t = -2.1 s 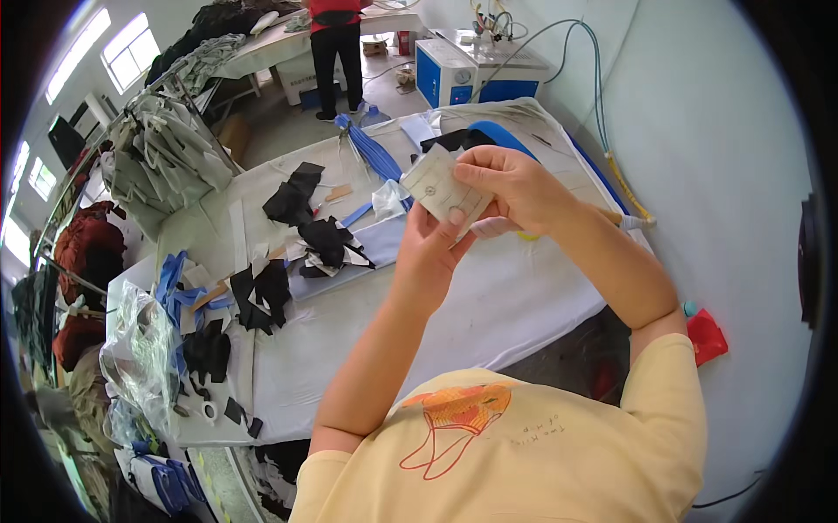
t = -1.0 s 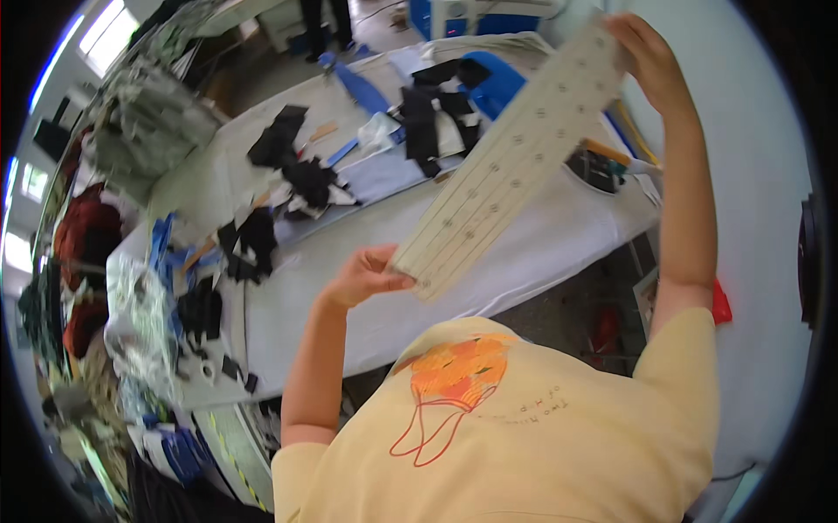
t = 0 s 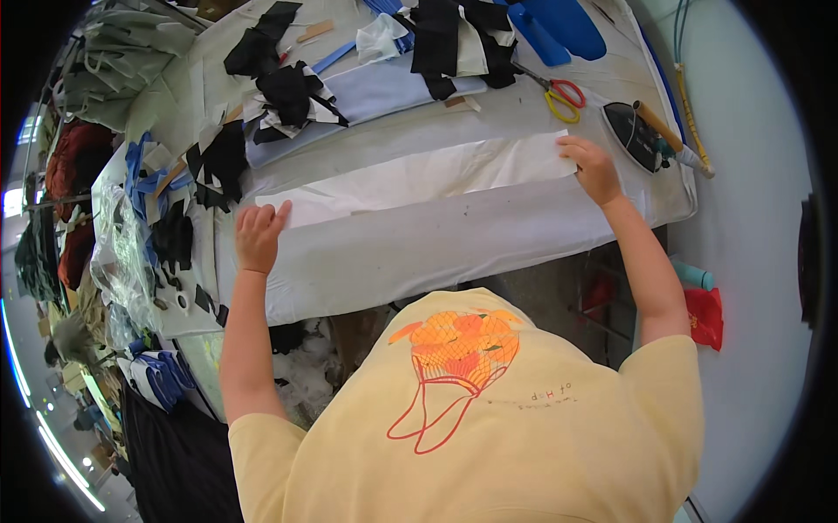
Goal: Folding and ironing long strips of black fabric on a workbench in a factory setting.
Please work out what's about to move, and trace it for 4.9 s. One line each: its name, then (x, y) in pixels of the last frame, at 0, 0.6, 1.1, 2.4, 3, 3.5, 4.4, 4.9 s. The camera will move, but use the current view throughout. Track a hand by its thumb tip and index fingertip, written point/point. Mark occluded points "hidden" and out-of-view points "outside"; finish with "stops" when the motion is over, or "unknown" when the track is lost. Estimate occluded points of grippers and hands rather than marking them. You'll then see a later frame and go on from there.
long white paper pattern strip with printed markings: (419, 178) (421, 188) (420, 197) (466, 185) (464, 179) (471, 179) (472, 175) (481, 174)
left hand: (275, 221)/(287, 204) (298, 230)/(298, 204) (328, 225)/(314, 195) (499, 202)/(503, 183) (496, 194)/(493, 185) (484, 195)/(481, 190) (479, 188)/(473, 187) (487, 197)/(501, 188)
right hand: (576, 155)/(566, 153) (547, 170)/(538, 161) (491, 191)/(499, 157) (547, 187)/(546, 179) (533, 186)/(539, 182) (533, 185)/(540, 181) (535, 179)/(544, 177) (543, 177)/(550, 176)

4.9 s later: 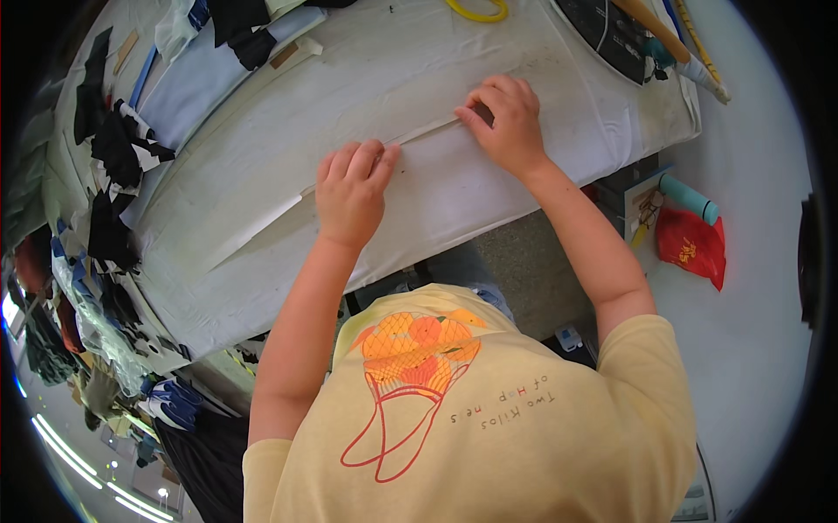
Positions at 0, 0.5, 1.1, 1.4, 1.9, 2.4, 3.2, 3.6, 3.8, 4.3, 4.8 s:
long white paper pattern strip with printed markings: (364, 135) (361, 135) (327, 160) (321, 163) (318, 167) (305, 173) (295, 184) (283, 188) (277, 193) stops
left hand: (377, 168)/(394, 150) (391, 170)/(411, 140) (321, 185)/(314, 184) (320, 180)/(312, 184) (310, 196)/(299, 188) (297, 202)/(287, 203) (259, 237)/(241, 224) (260, 238)/(245, 229) (250, 240)/(237, 236) (238, 237)/(229, 240) (240, 234)/(230, 236)
right hand: (462, 112)/(473, 110) (468, 120)/(465, 110) (410, 189)/(395, 152) (395, 198)/(382, 155) (360, 215)/(342, 178) unknown

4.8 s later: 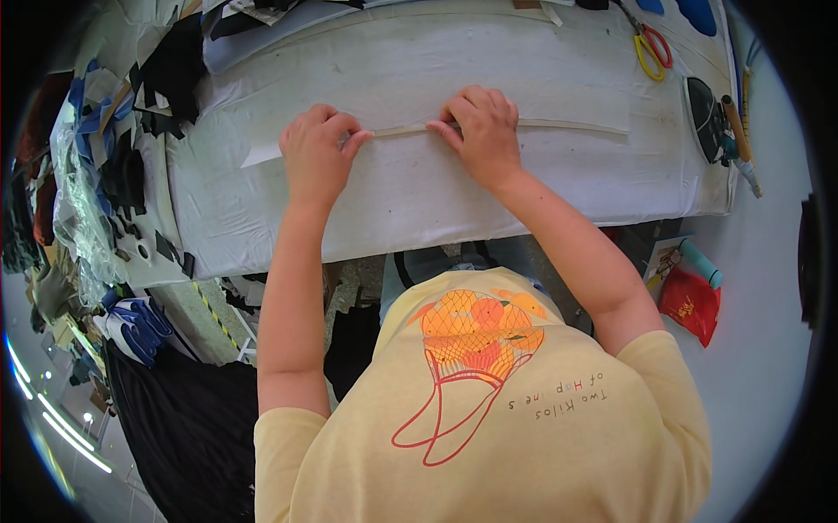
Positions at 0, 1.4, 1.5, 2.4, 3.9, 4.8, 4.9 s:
left hand: (365, 134)/(350, 131) (401, 170)/(413, 131) (401, 170)/(413, 131) (400, 169)/(412, 132) (417, 160)/(427, 131) (343, 138)/(332, 140) (342, 139)/(331, 140)
right hand: (433, 125)/(448, 123) (472, 123)/(478, 118) (492, 125)/(492, 116) (483, 164)/(483, 131) (473, 168)/(467, 131) (390, 189)/(377, 142) (387, 189)/(375, 143)

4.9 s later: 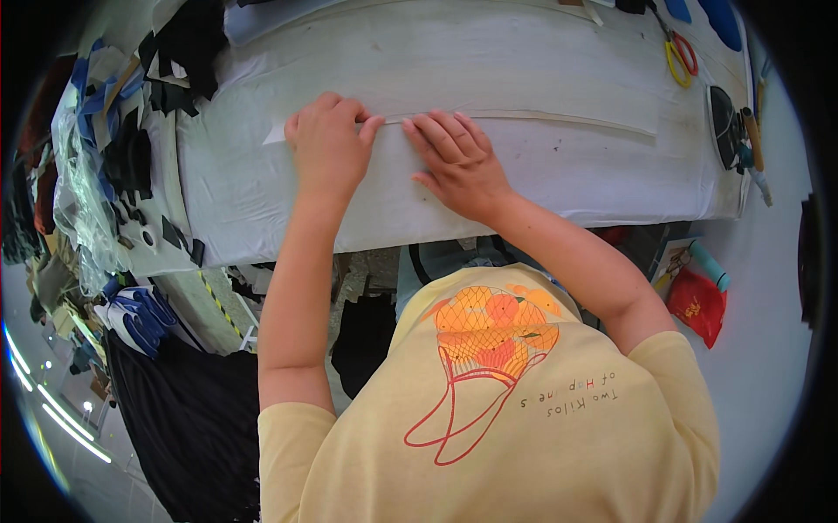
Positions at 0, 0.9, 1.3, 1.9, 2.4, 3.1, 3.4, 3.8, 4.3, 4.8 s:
long white paper pattern strip with printed markings: (458, 98) (443, 92) (440, 91) (440, 90) (466, 92) (466, 96) (484, 99) (482, 92) (464, 85) (465, 143)
left hand: (374, 121)/(362, 122) (301, 133)/(291, 135) (293, 138)/(284, 139) (281, 139)/(266, 134) (371, 158)/(375, 118) (466, 157)/(483, 114) (377, 135)/(404, 114) (374, 131)/(392, 114) (330, 121)/(338, 110) (297, 146)/(287, 144)
right hand: (419, 176)/(411, 127) (383, 179)/(373, 129) (355, 183)/(339, 134) (315, 187)/(295, 145) (427, 171)/(428, 117) (535, 163)/(545, 117) (606, 149)/(612, 115) (624, 136)/(624, 119) (640, 128)/(638, 118) (661, 146)/(662, 146)

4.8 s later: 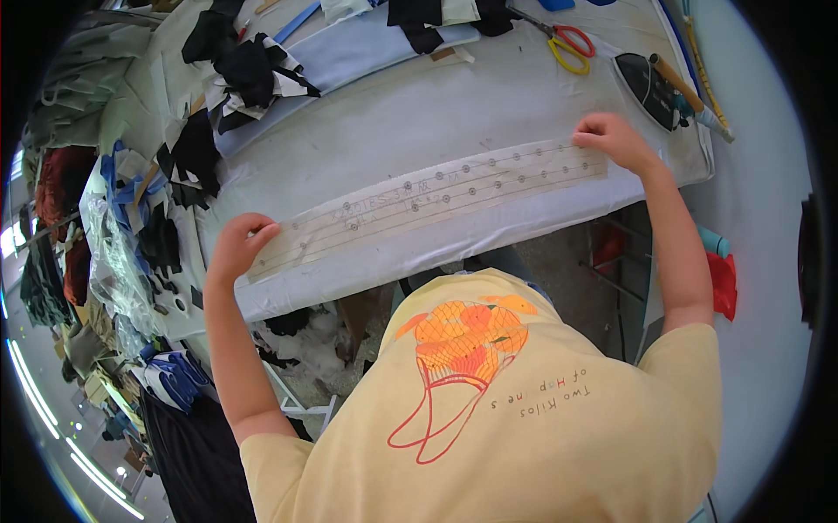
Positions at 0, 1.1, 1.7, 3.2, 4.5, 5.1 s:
left hand: (276, 225)/(270, 224) (361, 207)/(361, 179) (316, 217)/(300, 187) (337, 221)/(325, 192) (280, 219)/(257, 200) (309, 206)/(298, 195)
right hand: (571, 140)/(577, 139) (482, 182)/(478, 149) (575, 151)/(579, 117) (554, 166)/(556, 131) (659, 80)/(657, 55) (542, 141)/(544, 124)

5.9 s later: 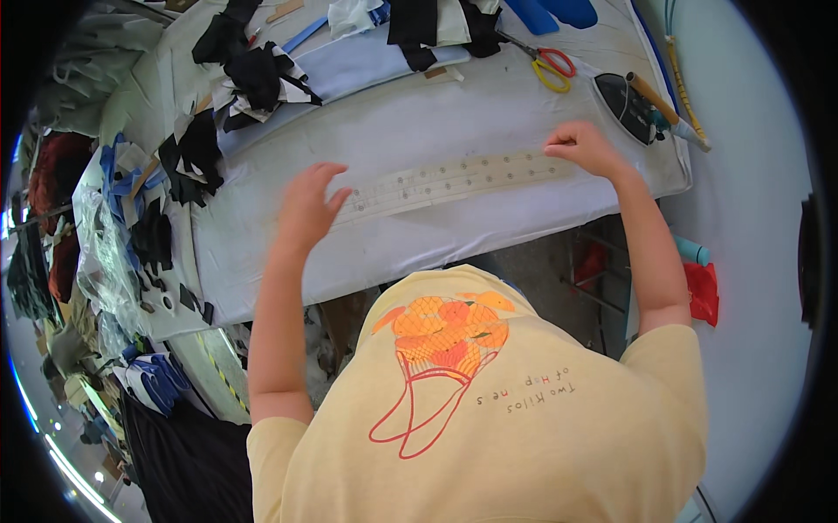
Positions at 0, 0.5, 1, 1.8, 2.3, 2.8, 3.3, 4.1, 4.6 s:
long white paper pattern strip with printed markings: (432, 183) (522, 106) (323, 98) (368, 188) (383, 178) (382, 179) (398, 175) (408, 168) (407, 170)
left hand: (348, 190)/(343, 168) (571, 53)/(550, 39) (147, 143)/(172, 132) (248, 215)/(259, 205) (254, 230)/(247, 210) (249, 223)/(239, 203) (400, 202)/(391, 163) (463, 189)/(462, 163) (453, 187)/(445, 173)
right hand: (547, 154)/(552, 152) (602, 151)/(578, 70) (534, 100)/(533, 91) (509, 153)/(499, 145) (548, 138)/(535, 133) (547, 150)/(535, 142) (533, 159)/(525, 154) (507, 168)/(506, 161) (491, 174)/(496, 167)

